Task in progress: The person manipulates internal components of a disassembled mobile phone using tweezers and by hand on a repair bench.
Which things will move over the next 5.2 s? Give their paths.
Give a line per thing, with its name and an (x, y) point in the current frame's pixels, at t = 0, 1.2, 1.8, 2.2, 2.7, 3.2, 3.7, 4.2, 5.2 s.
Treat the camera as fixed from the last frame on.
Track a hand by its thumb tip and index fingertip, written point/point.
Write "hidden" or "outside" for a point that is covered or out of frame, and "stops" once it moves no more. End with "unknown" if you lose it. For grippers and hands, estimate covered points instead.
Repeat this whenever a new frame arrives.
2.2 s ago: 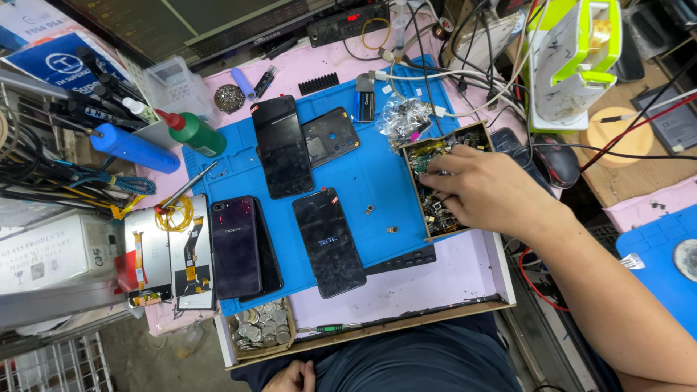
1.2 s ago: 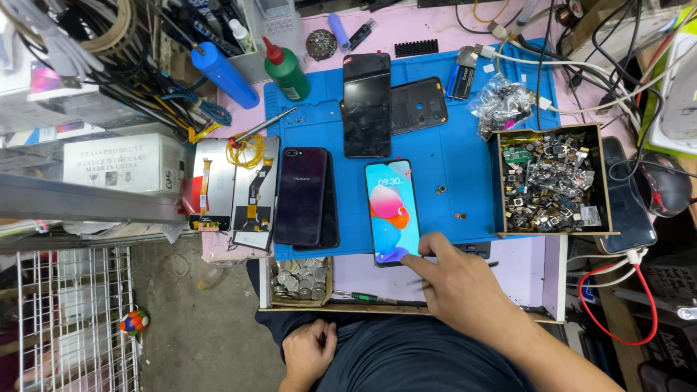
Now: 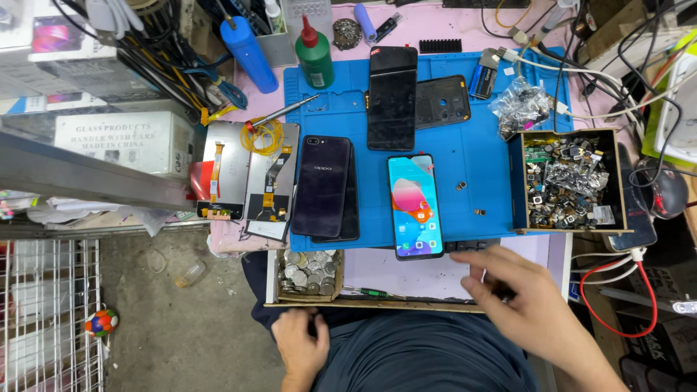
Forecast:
black tweezers: (497, 287) hidden hidden hidden (447, 292) (445, 293) (442, 296) (443, 284) (445, 306)
left hand: (320, 317)/(315, 312) (292, 286)/(263, 265) stops
right hand: (468, 284)/(455, 258) (492, 362)/(461, 346) (474, 344)/(461, 309) (426, 298)/(423, 256) (417, 287)/(428, 239) (417, 288)/(426, 238) (415, 289)/(421, 244) (416, 280)/(434, 223) (418, 295)/(418, 251)

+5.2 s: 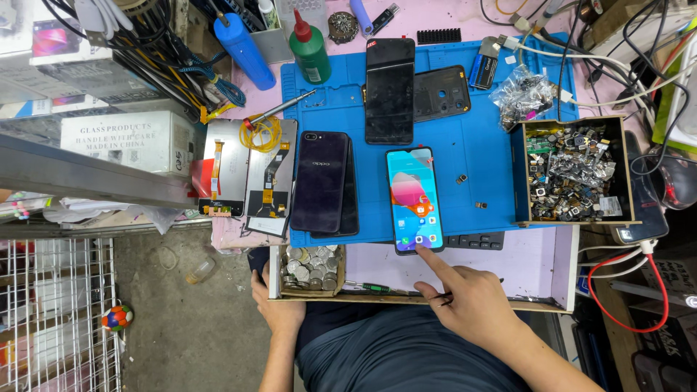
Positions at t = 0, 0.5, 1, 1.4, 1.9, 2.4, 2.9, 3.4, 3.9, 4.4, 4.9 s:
black tweezers: (446, 297) (446, 297) (449, 296) (444, 296) (460, 274) hidden hidden hidden hidden hidden hidden
right hand: (420, 287)/(419, 243) (419, 286)/(417, 243) (423, 285)/(421, 242) (416, 285)/(411, 245) (434, 262)/(437, 222) (445, 246)/(439, 226) (447, 239)/(437, 225) (449, 217)/(441, 182) (440, 248)/(431, 224) (437, 262)/(421, 236) (445, 259)/(434, 235)

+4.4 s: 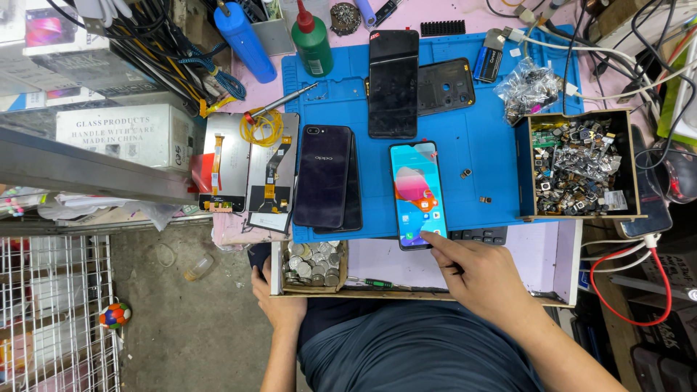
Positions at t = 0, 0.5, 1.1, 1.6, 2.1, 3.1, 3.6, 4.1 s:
black tweezers: hidden hidden hidden hidden hidden (463, 254) (494, 240) (515, 224)
right hand: (440, 257)/(424, 230) (448, 253)/(437, 230) (444, 261)/(423, 233) (450, 249)/(442, 224) (461, 249)/(450, 244) (456, 258)/(444, 240) (489, 254)/(487, 234) (512, 252)/(525, 227)

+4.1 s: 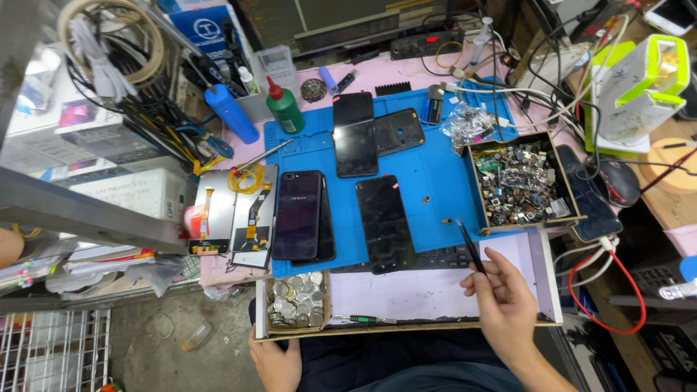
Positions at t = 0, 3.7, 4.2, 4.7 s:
black tweezers: (473, 252) (471, 224) stops
right hand: (476, 277)/(483, 253) (546, 195)/(542, 181) (517, 200)/(506, 190) (504, 207)/(503, 200)

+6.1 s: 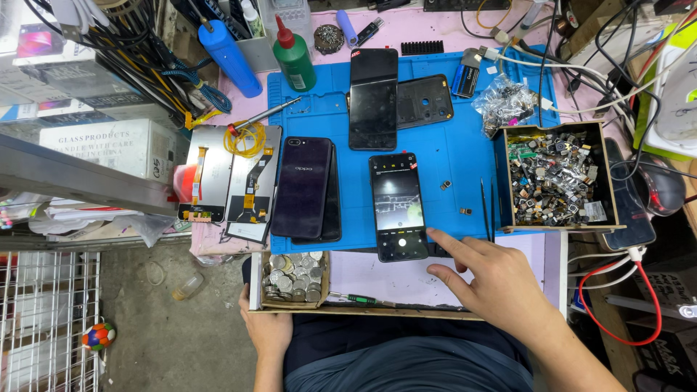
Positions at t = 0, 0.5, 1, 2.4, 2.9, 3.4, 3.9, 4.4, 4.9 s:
Infinix smartphone with back cover removed: (397, 207) (397, 207) (397, 207) (395, 211) (385, 226) (381, 233) (395, 248) (409, 260) (427, 245)
left hand: (286, 299)/(261, 284) (285, 300)/(260, 284) (285, 300)/(261, 284) (357, 348)/(351, 315) (356, 250)/(369, 197) (341, 224)/(404, 211) (359, 239)/(420, 239) (386, 263)/(418, 233) (407, 285)/(390, 225)
right hand: (432, 272)/(430, 230) (426, 276)/(423, 241) (432, 259)/(423, 231) (422, 261)/(404, 255) (408, 289)/(413, 265) (406, 287)/(404, 273) (441, 250)/(444, 237) (431, 249)/(436, 234) (469, 244)/(432, 220)

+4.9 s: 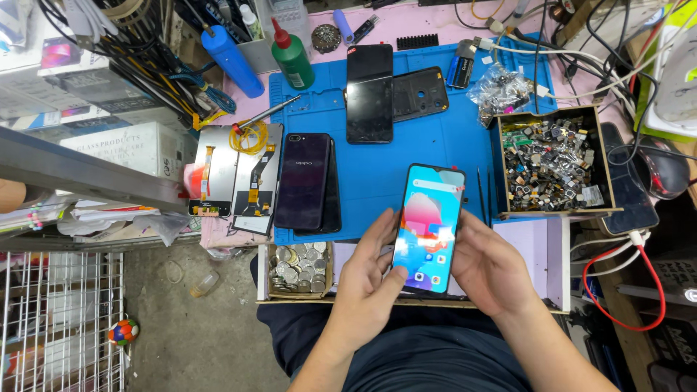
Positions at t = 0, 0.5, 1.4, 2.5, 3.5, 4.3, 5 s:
Infinix smartphone with back cover removed: (428, 230) (411, 234) (417, 253) (425, 257) (418, 256) (374, 273) (385, 273)
black tweezers: (485, 200) (485, 200) (485, 200) (485, 200) (485, 200) (485, 200) (478, 263)
left hand: (407, 267)/(390, 210) (411, 274)/(402, 212) (378, 271)/(441, 246) (387, 276)/(431, 240) (383, 275)/(423, 238) (340, 286)/(394, 265) (348, 285)/(400, 259)
right hand: (468, 227)/(433, 206) (440, 249)/(438, 216) (459, 235)/(460, 224) (442, 247)/(449, 233) (440, 242)/(443, 231) (499, 253)/(511, 251) (456, 276)/(441, 258)

